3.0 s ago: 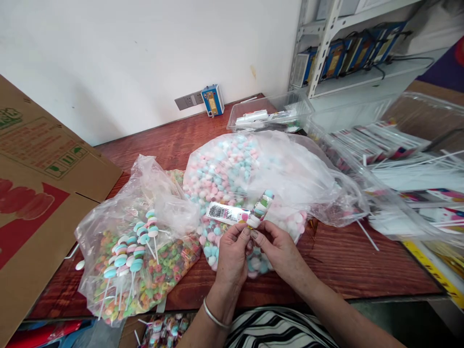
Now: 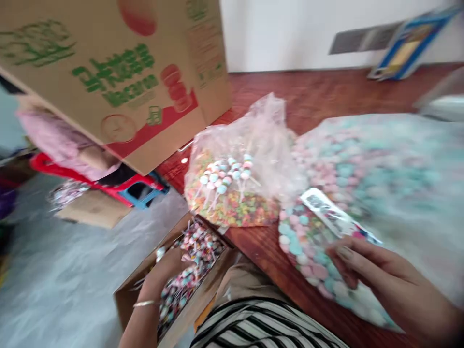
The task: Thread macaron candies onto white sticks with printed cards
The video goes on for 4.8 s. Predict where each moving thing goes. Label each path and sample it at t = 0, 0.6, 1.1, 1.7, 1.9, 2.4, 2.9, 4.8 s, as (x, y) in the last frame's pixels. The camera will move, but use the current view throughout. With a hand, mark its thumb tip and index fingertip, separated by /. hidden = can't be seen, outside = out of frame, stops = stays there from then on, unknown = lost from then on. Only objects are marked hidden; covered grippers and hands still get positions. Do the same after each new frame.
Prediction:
clear printed candy wrapper: (335, 218) (334, 215) (347, 215) (340, 226) (340, 226) (349, 225) (343, 230) (322, 222)
left hand: (199, 253)/(190, 256) (351, 250)/(363, 257) (374, 247)/(378, 240) (372, 228)/(345, 223) (364, 222)/(344, 226) (350, 214)/(334, 218) (376, 239)/(368, 230) (334, 215)/(332, 220)

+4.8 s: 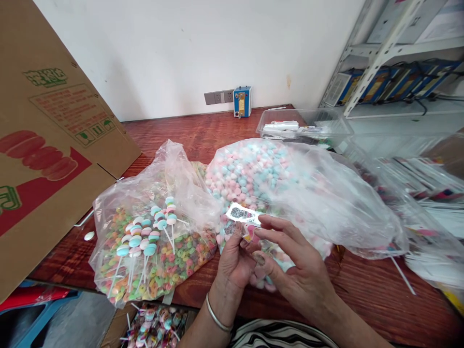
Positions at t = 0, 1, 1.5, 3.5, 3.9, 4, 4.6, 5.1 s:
clear printed candy wrapper: (242, 232) (92, 341) (105, 313) (158, 257) (148, 248) (155, 234) (184, 229) (221, 230)
macaron candy skewer on white stick: (152, 245) (146, 238) (141, 240) hidden hidden hidden (224, 240) (259, 199)
left hand: (244, 223)/(245, 227) (74, 326)/(84, 329) (96, 301)/(93, 307) (145, 247)/(157, 253) (135, 235)/(141, 232) (144, 227)/(145, 224) (178, 217)/(182, 220) (218, 218)/(219, 222)
right hand: (260, 253)/(254, 235) (134, 253)/(143, 259) (156, 244)/(160, 259) unknown

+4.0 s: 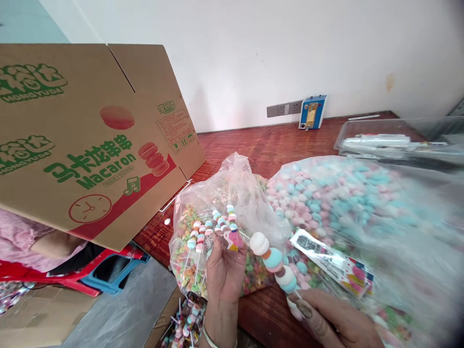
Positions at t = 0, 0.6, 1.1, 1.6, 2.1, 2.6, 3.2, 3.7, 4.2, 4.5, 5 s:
clear printed candy wrapper: (225, 241) (251, 245) (295, 261) (314, 273) (300, 261) (303, 266) (306, 267) (308, 269) (309, 268) (306, 264) (305, 257)
macaron candy skewer on white stick: hidden (302, 276) (374, 243) (378, 246) (397, 291) (389, 317) (394, 320) (410, 326) (399, 321) (401, 315) (399, 316)
left hand: (216, 231)/(218, 229) (246, 231)/(250, 235) (292, 246)/(291, 251) (328, 270)/(318, 265) (301, 254)/(300, 255) (300, 255)/(302, 258) (301, 254)/(303, 260) (302, 255)/(303, 258) (309, 259)/(306, 260) (307, 259)/(302, 258) (319, 253)/(317, 254)

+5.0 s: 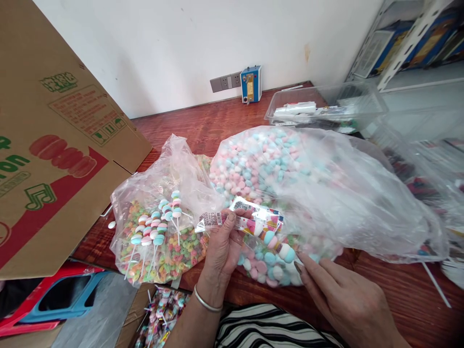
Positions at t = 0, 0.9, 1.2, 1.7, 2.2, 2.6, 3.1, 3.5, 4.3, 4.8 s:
clear printed candy wrapper: (225, 220) (231, 205) (234, 201) (233, 200) (239, 201) (237, 195) (250, 191) (242, 187) (245, 193) (243, 196)
macaron candy skewer on white stick: (272, 242) (265, 236) (266, 234) (264, 233) (266, 231) (263, 229) (268, 225) (264, 224) (267, 220) (264, 219)
left hand: (235, 214)/(235, 215) (243, 208)/(251, 212) (257, 214)/(262, 215) (246, 202)/(252, 202) (258, 209)/(263, 205) (236, 197)/(256, 207) (261, 207)/(273, 213) (231, 184)/(245, 178) (257, 195)/(266, 190) (247, 189)/(254, 189)
right hand: (304, 270)/(297, 254) (288, 261)/(282, 277) (282, 260)/(282, 274) (286, 263)/(281, 254) (284, 255)/(277, 270) (282, 251)/(275, 265) (284, 254)/(272, 252) (283, 253)/(271, 248) (286, 248)/(282, 249) (285, 249)/(281, 250)

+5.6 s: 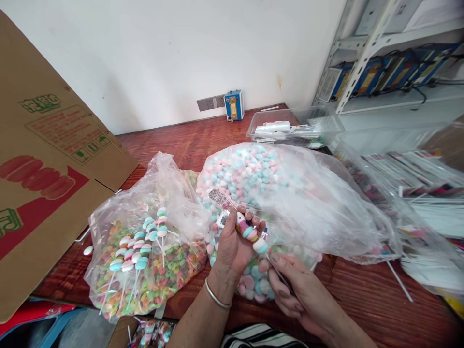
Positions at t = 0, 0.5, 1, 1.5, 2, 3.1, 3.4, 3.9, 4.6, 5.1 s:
clear printed candy wrapper: (228, 208) (232, 211) (235, 207) (231, 213) (234, 214) (238, 219) (237, 220) (238, 220) (242, 214) (241, 217)
left hand: (235, 207)/(242, 212) (240, 207)/(246, 213) (244, 207)/(251, 213) (231, 201)/(236, 201) (241, 204)/(245, 207) (234, 204)/(238, 210) (228, 203)/(235, 206) (228, 205)/(236, 211) (240, 210)/(249, 216) (234, 204)/(244, 212)
right hand: (268, 252)/(262, 271) (273, 257)/(266, 246) (267, 256)/(267, 268) (268, 250)/(263, 266) (271, 254)/(264, 240) (276, 255)/(273, 266) (279, 256)/(275, 269) (277, 269)/(270, 261) (272, 260)/(268, 256) (275, 264)/(267, 265)

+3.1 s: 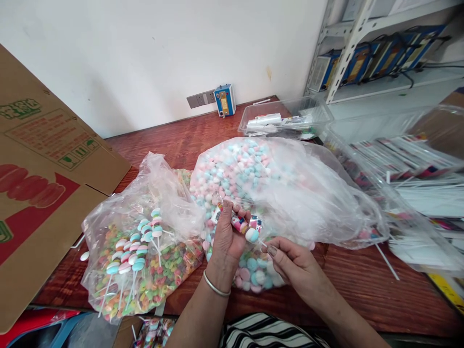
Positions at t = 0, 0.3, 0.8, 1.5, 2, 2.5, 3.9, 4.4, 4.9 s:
left hand: (227, 200)/(231, 206) (220, 199)/(227, 202) (221, 201)/(228, 206) (232, 205)/(241, 211) (226, 200)/(235, 207) (225, 200)/(231, 204) (221, 199)/(226, 201) (212, 198)/(222, 197) (224, 199)/(229, 201)
right hand: (269, 246)/(266, 258) (271, 248)/(269, 261) (270, 260)/(263, 253) (265, 252)/(261, 249) (267, 255)/(260, 257) (267, 257)/(261, 262) (267, 252)/(262, 251) (263, 247)/(259, 260) (262, 252)/(256, 250)

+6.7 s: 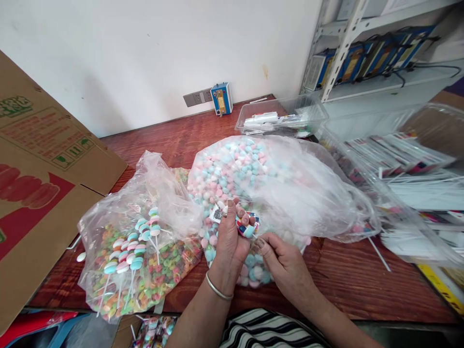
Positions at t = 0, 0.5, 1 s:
left hand: (229, 199)/(236, 199) (229, 198)/(236, 200) (250, 207)/(252, 207)

